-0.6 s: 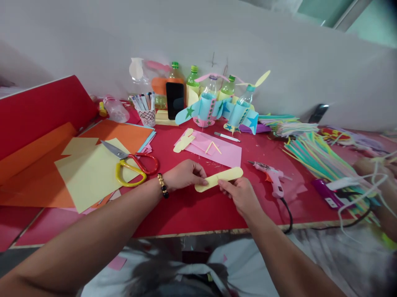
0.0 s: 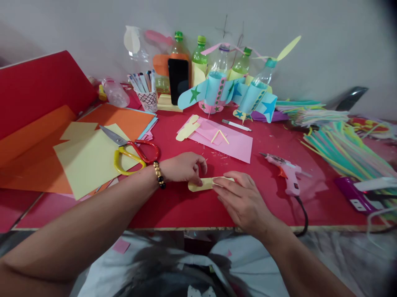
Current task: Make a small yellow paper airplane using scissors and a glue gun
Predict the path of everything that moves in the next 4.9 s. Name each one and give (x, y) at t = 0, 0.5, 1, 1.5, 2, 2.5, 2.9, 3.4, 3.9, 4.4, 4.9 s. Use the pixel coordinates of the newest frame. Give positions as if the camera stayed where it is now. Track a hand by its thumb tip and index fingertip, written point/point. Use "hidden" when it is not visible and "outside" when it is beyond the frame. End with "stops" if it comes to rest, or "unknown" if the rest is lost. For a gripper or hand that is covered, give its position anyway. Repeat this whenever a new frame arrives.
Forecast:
left hand: (203, 185)/(204, 176) (199, 184)/(198, 175) (197, 194)/(204, 194) (201, 232)/(205, 195) (200, 231)/(203, 195) (201, 231)/(202, 194) (201, 229)/(202, 194) (204, 228)/(202, 192) (204, 228)/(202, 192) (205, 228)/(206, 192) (205, 229)/(209, 195)
right hand: (223, 196)/(212, 188) (215, 199)/(207, 187) (215, 198)/(206, 188) (215, 198)/(206, 187) (219, 199)/(211, 188) (219, 198)/(211, 188) (218, 198)/(210, 187) (218, 199)/(210, 188) (216, 200)/(209, 188) (280, 174)/(284, 171) unknown

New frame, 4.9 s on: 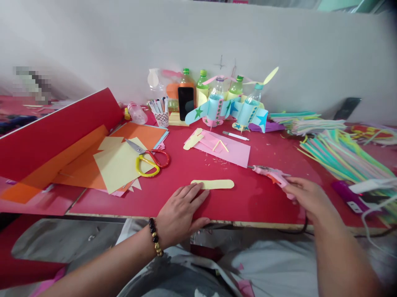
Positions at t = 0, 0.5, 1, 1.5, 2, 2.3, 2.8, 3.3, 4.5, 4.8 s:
pink hot glue gun: (273, 168) (266, 164) (245, 183) (242, 184) stops

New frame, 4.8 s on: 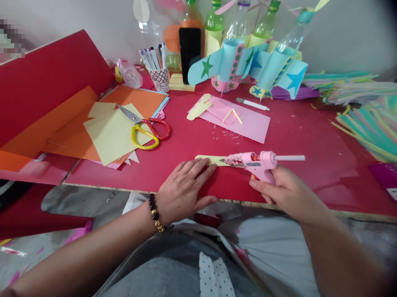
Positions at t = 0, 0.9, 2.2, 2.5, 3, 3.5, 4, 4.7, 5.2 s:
rounded yellow paper strip: (218, 161) (218, 161) (218, 161) (218, 161) (218, 161) (218, 161) (218, 161) (210, 157) (206, 158)
pink hot glue gun: (258, 163) (259, 167) (259, 166) (261, 168) (316, 139) (312, 150) (311, 154) stops
right hand: (251, 180)/(265, 189) (254, 185)/(270, 195) (253, 184)/(269, 194) (254, 186)/(267, 196) (303, 145)/(306, 151) (303, 151)/(313, 167) (251, 164)/(254, 152) (232, 174)/(235, 144) (232, 174)/(231, 145)

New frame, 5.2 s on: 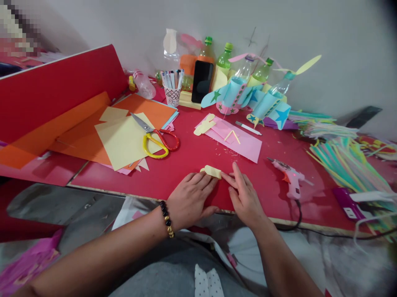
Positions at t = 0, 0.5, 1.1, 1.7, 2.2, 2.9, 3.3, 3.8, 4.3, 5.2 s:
rounded yellow paper strip: (213, 172) (214, 172) (214, 172) (215, 174) (216, 174) (215, 174) (215, 173) (214, 174) (216, 173) (220, 180)
left hand: (221, 209)/(219, 179) (221, 209)/(218, 180) (220, 210)/(217, 180) (220, 210)/(217, 179) (220, 209)/(218, 179) (220, 209)/(217, 179) (220, 208)/(217, 178) (212, 192)/(209, 176) (213, 171)/(212, 168) (217, 175)/(219, 176)
right hand: (233, 188)/(235, 164) (232, 190)/(229, 166) (232, 190)/(226, 166) (232, 190)/(229, 165) (230, 190)/(228, 164) (229, 190)/(226, 165) (228, 188)/(225, 165) (228, 189)/(225, 166) (227, 188)/(227, 165) (232, 184)/(231, 168)

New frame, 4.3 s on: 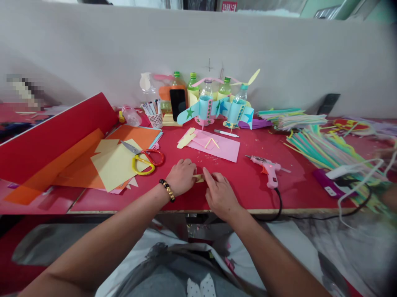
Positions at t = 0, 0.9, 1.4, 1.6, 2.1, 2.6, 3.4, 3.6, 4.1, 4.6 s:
rounded yellow paper strip: (199, 178) (202, 184) (209, 179) (210, 169) (199, 144) (190, 139) (190, 140) (191, 141) (191, 137) (192, 136)
left hand: (195, 177)/(194, 175) (198, 180)/(199, 180) (208, 176)/(207, 176) (213, 171)/(210, 169) (202, 146)/(202, 144) (194, 139)/(196, 140) (195, 141)/(196, 144) (196, 142)/(197, 145) (185, 134)/(185, 128) (187, 137)/(187, 125)
right hand: (209, 190)/(205, 169) (211, 185)/(208, 171) (215, 179)/(212, 182) (218, 172)/(215, 177) (208, 150)/(207, 152) (198, 146)/(198, 149) (199, 149)/(199, 152) (200, 146)/(198, 151) stops

